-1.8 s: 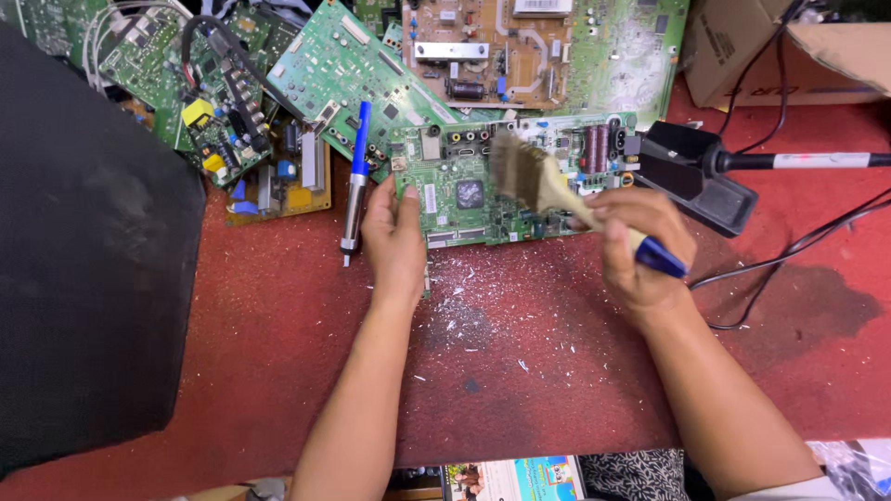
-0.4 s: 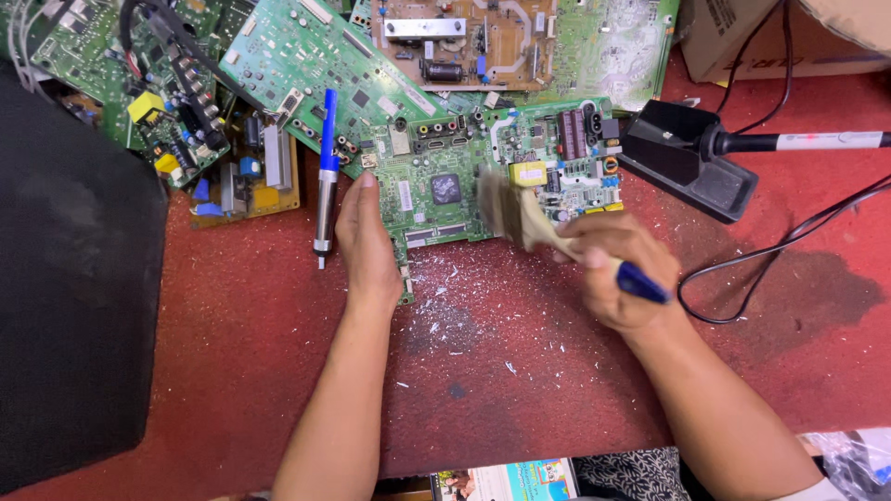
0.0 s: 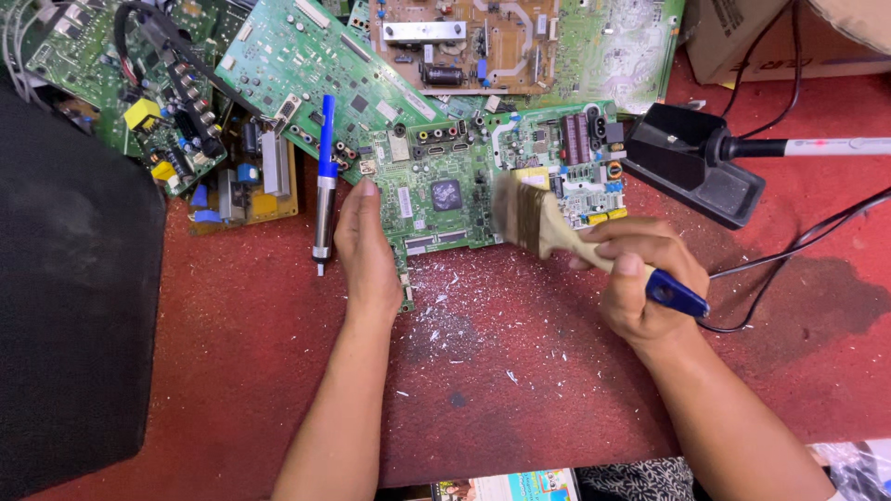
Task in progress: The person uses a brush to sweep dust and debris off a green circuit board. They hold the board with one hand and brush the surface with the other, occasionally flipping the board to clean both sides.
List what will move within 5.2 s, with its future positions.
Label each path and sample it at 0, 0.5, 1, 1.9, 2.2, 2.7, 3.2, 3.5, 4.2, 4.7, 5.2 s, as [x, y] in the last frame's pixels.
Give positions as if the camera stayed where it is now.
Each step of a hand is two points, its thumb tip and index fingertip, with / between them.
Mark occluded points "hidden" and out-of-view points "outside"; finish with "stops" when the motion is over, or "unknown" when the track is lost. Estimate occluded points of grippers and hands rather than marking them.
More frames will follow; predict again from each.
paintbrush with cream and blue handle: [588, 250] [572, 259] [582, 262] [695, 205] [714, 195] [706, 210] [741, 206] [744, 200] [690, 210] [630, 188] [615, 191]
right hand: [627, 254]/[605, 255] [604, 268]/[580, 261] [614, 266]/[585, 263] [751, 187]/[712, 191] [779, 166]/[738, 180] [751, 173]/[711, 193] [809, 171]/[754, 190] [822, 175]/[772, 187] [742, 194]/[702, 201] [651, 191]/[646, 189] [631, 215]/[621, 205]

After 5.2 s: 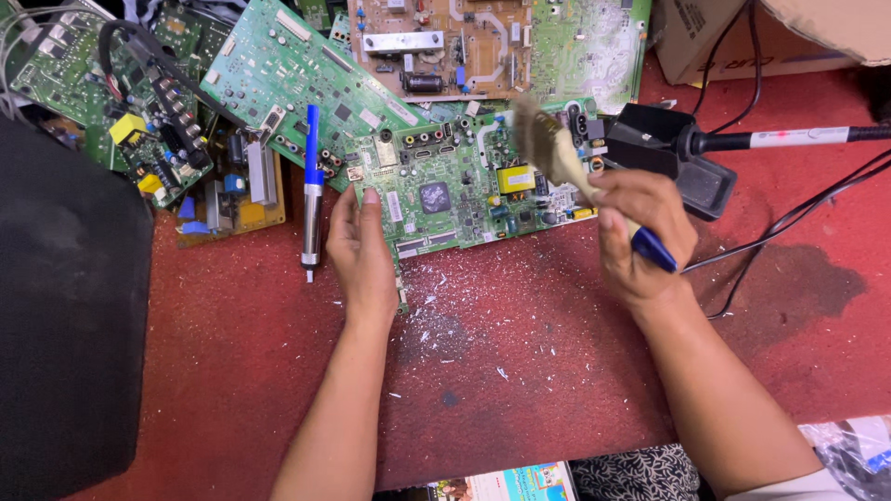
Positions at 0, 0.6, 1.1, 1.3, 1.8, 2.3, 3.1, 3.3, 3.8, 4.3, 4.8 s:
paintbrush with cream and blue handle: [588, 188] [570, 192] [575, 178] [574, 177] [569, 172] [603, 174] [618, 183] [630, 180] [652, 186] [650, 189] [650, 193]
left hand: [368, 193]/[354, 186] [370, 193]/[354, 190] [369, 192]/[354, 188] [370, 193]/[356, 188] [373, 192]/[356, 189] [370, 192]/[356, 188] [370, 197]/[356, 189] [368, 198]/[356, 190] [366, 200]/[352, 190] [369, 205]/[351, 192] [358, 209]/[359, 201]
right hand: [604, 210]/[594, 202] [577, 215]/[572, 206] [578, 203]/[573, 193] [578, 202]/[573, 195] [578, 192]/[573, 186] [620, 180]/[614, 181] [643, 177]/[631, 187] [657, 168]/[645, 179] [670, 162]/[660, 175] [670, 163]/[660, 182] [706, 191]/[678, 192]

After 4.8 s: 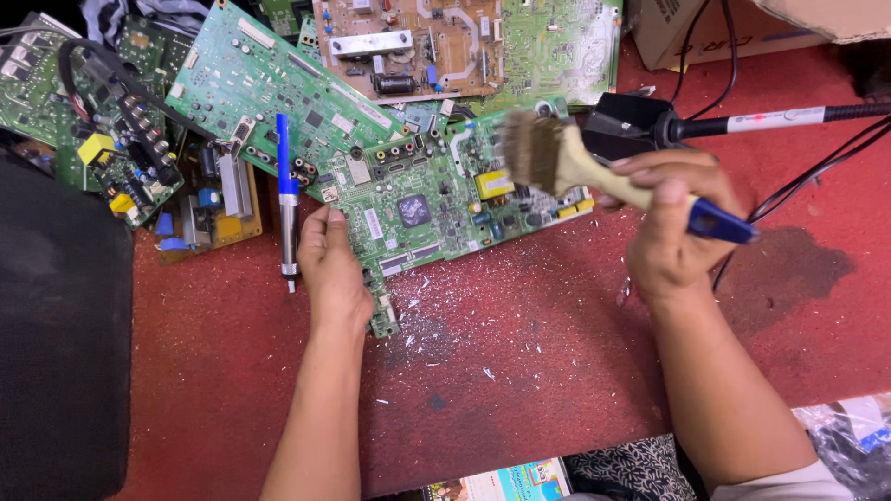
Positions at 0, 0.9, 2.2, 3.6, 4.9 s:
green circuit board with yellow transformer: [458, 189] [469, 205] stops
paintbrush with cream and blue handle: [620, 185] [561, 215] [527, 248] [471, 257] [428, 271]
left hand: [336, 216]/[338, 206] [350, 214]/[352, 207] [353, 216]/[352, 209] [336, 209]/[349, 204] [257, 215]/[340, 205]
right hand: [673, 181]/[648, 183] [597, 209]/[576, 213] [552, 251]/[535, 249] [499, 289]/[490, 278] [463, 285]/[450, 272]

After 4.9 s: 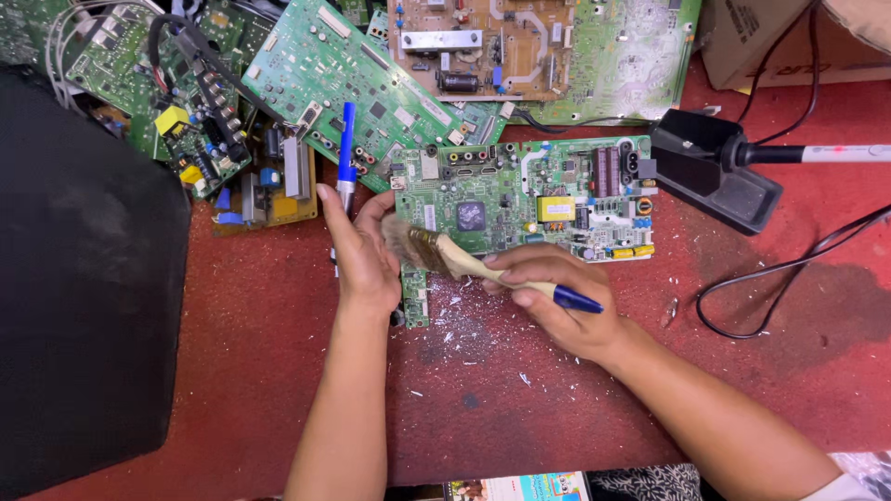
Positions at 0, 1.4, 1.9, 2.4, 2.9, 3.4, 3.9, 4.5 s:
paintbrush with cream and blue handle: [487, 271] [538, 246] [581, 228] [619, 214] [627, 200] [612, 190] [607, 211] [642, 200]
left hand: [319, 199]/[391, 196] [339, 194]/[393, 191] [344, 193]/[391, 185] [351, 193]/[367, 184] [347, 188]/[389, 186] [351, 183]/[384, 180] [362, 190]/[387, 190] [364, 192]/[384, 184]
right hand: [522, 288]/[510, 275] [549, 285]/[539, 278] [598, 252]/[589, 246] [642, 212]/[643, 221] [645, 206]/[658, 199] [620, 211]/[641, 190] [607, 236]/[630, 209] [655, 219]/[688, 196]

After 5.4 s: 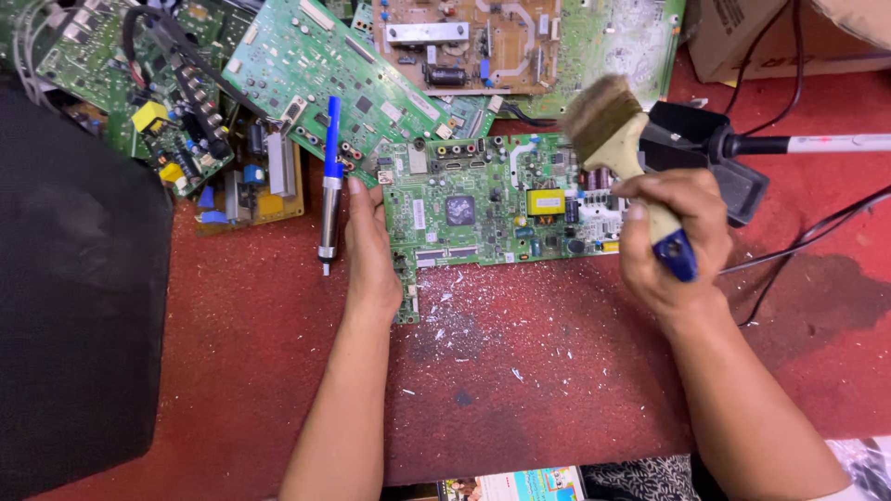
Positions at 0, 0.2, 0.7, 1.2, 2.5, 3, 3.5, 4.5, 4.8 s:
paintbrush with cream and blue handle: [633, 175] [629, 181] [630, 191] [657, 171] [732, 232] [675, 265] [653, 259] [685, 282] [705, 255]
right hand: [633, 203]/[645, 190] [640, 196]/[664, 184] [642, 208]/[671, 190] [669, 187]/[706, 159] [795, 209]/[765, 225] [726, 255]/[692, 256] [709, 260]/[680, 255] [735, 273]/[706, 278] [766, 243]/[730, 248]

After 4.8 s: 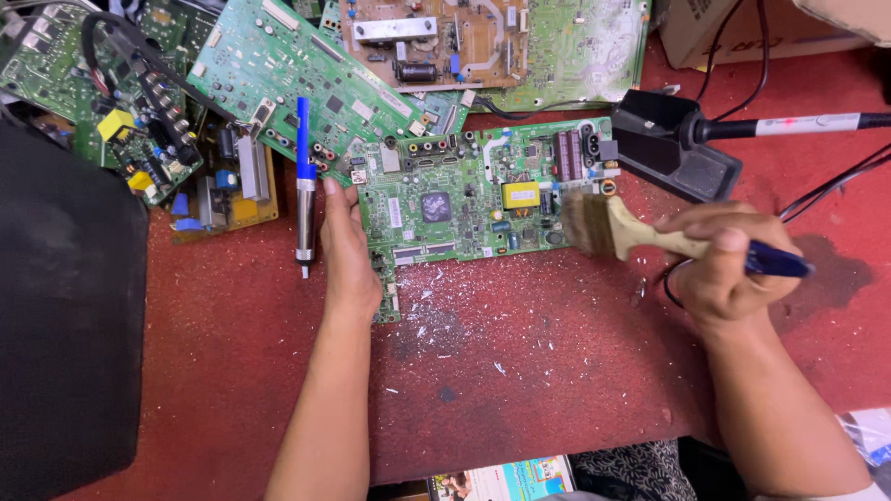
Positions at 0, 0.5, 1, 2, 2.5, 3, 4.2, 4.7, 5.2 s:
paintbrush with cream and blue handle: [675, 242] [666, 227] [642, 194] [638, 204] [656, 204] [644, 211] [709, 187] [685, 177] [696, 200]
left hand: [327, 191]/[344, 180] [328, 191]/[346, 182] [338, 188]/[343, 182] [353, 199]/[367, 198] [354, 198]/[367, 196] [352, 197]/[365, 195] [358, 199]/[367, 194] stops
right hand: [732, 228]/[700, 234] [726, 230]/[701, 222] [686, 218]/[676, 200] [685, 244]/[668, 220] [714, 245]/[690, 217] [690, 241]/[673, 216] [775, 198]/[765, 198] [726, 195]/[723, 191] [754, 198]/[733, 196]

